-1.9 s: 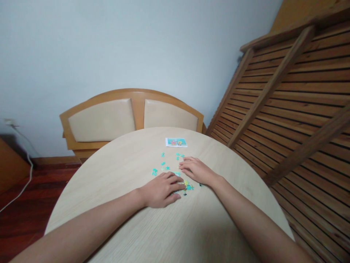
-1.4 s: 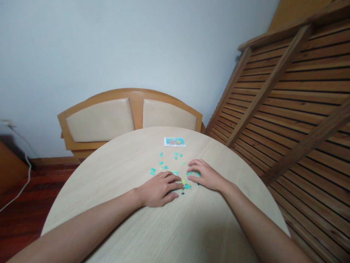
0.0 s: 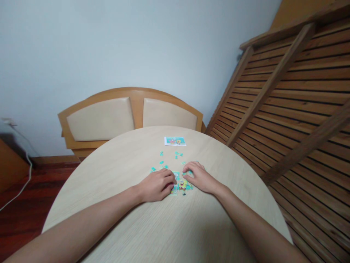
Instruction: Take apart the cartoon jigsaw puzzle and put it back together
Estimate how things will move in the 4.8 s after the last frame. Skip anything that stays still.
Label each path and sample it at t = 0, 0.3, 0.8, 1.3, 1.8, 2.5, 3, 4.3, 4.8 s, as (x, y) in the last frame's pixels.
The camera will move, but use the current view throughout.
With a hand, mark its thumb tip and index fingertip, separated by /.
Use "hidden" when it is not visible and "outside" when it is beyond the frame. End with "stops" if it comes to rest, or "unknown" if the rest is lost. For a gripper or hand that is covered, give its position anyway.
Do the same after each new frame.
small turquoise puzzle piece: (176, 157) (176, 157) (176, 157) (176, 157) (176, 157) (176, 157) (177, 157) (191, 176) (191, 177)
right hand: (184, 176)/(184, 173) (182, 174)/(181, 174) (179, 178)/(178, 179) (180, 178)/(178, 180) (186, 174)/(185, 176) (192, 171)/(189, 169) (184, 166)/(176, 160) (192, 180)/(190, 176) (189, 178)/(190, 178)

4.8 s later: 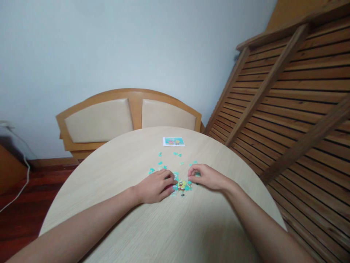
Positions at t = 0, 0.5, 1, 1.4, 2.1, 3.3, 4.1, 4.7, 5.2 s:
small turquoise puzzle piece: (180, 155) (180, 155) (180, 155) (180, 155) (177, 159) (185, 174) (185, 176) (185, 176) (174, 180)
left hand: (175, 190)/(178, 186) (175, 189)/(179, 186) (174, 189)/(178, 186) (174, 189)/(178, 186) (173, 189)/(177, 185) (174, 189)/(178, 186) (172, 187)/(175, 186) (168, 178)/(174, 179) (174, 180)/(176, 179)
right hand: (188, 179)/(188, 179) (189, 180)/(187, 181) (188, 181)/(187, 182) (185, 169)/(182, 164) (179, 169)/(175, 160) (187, 174)/(183, 176) (188, 176)/(188, 175) (187, 177)/(185, 176) (176, 179)/(174, 180)

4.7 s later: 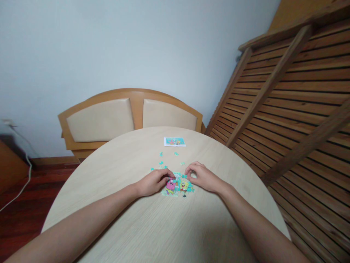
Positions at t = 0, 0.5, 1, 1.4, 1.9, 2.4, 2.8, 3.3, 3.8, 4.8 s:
small turquoise puzzle piece: (185, 177) (175, 180) (164, 178) (165, 183) (166, 184) (166, 185) (166, 185) (165, 185) (165, 185) hidden
left hand: (169, 179)/(174, 180) (175, 181)/(176, 180) (161, 178)/(164, 180) (164, 183)/(164, 185) (163, 184)/(163, 186) (162, 183)/(161, 187) (163, 183)/(161, 187) (159, 174)/(158, 175) (160, 171)/(162, 171) (160, 176)/(159, 176)
right hand: (188, 177)/(186, 177) (177, 180)/(175, 180) (173, 192)/(169, 186) (174, 191)/(169, 185) (175, 191)/(170, 185) (175, 191)/(170, 185) (175, 191)/(170, 185) (173, 192)/(170, 185) (180, 186)/(177, 179) (175, 184)/(170, 178)

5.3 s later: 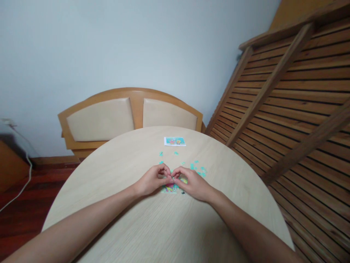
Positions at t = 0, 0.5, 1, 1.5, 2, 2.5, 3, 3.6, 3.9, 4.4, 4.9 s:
pale turquoise puzzle piece: (172, 176) (185, 182) (185, 183) (185, 183) (198, 176) hidden hidden hidden hidden hidden hidden
puzzle piece with dark patch: hidden hidden hidden hidden (197, 183) (196, 184) (194, 182) (195, 182) (194, 181) (188, 181) (180, 184)
left hand: (176, 179)/(170, 177) (174, 195)/(182, 187) (173, 194)/(183, 187) (173, 194)/(182, 187) (173, 195)/(181, 187) (173, 194)/(181, 187) (172, 195)/(181, 186) (172, 195)/(182, 185) stops
right hand: (174, 180)/(170, 178) (186, 184)/(186, 184) (186, 186)/(186, 186) (186, 184)/(187, 185) (199, 179)/(201, 180) (198, 185)/(194, 184) (196, 185)/(193, 182) (197, 185)/(196, 181) (195, 184)/(195, 181) (188, 183)/(187, 183) (181, 186)/(179, 186)

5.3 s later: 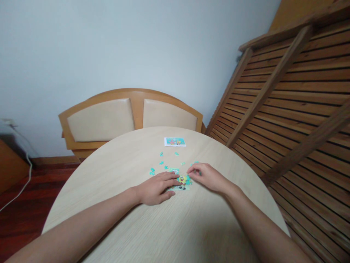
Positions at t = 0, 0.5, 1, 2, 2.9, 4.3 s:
left hand: (173, 195)/(183, 185) (173, 197)/(183, 190) (173, 196)/(182, 192) (175, 199)/(184, 196) (151, 169)/(152, 169) (150, 175)/(149, 171)
right hand: (188, 174)/(187, 176) (202, 169)/(201, 170) (201, 179)/(201, 179) (189, 174)/(185, 167) stops

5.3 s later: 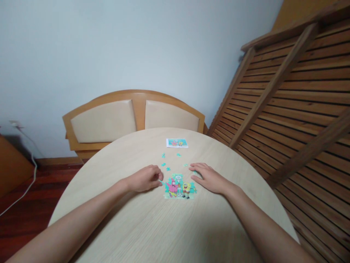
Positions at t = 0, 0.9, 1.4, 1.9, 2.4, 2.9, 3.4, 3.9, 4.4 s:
teal puzzle piece: (168, 169) (168, 169) (168, 169) (168, 169) (168, 169) (168, 169) (167, 172) (166, 175) (165, 175)
left hand: (160, 184)/(161, 182) (168, 177)/(169, 180) (168, 176)/(168, 178) (170, 177)/(170, 179) (167, 178)/(169, 180) (169, 179)/(169, 182) (169, 176)/(172, 174) (164, 176)/(167, 176) (162, 176)/(165, 175)
right hand: (191, 177)/(189, 171) (175, 187)/(174, 182) (176, 191)/(172, 184) (175, 191)/(172, 183) (175, 191)/(172, 184) (176, 191)/(172, 184) (176, 191)/(173, 183) (180, 189)/(177, 185) (189, 174)/(185, 171)

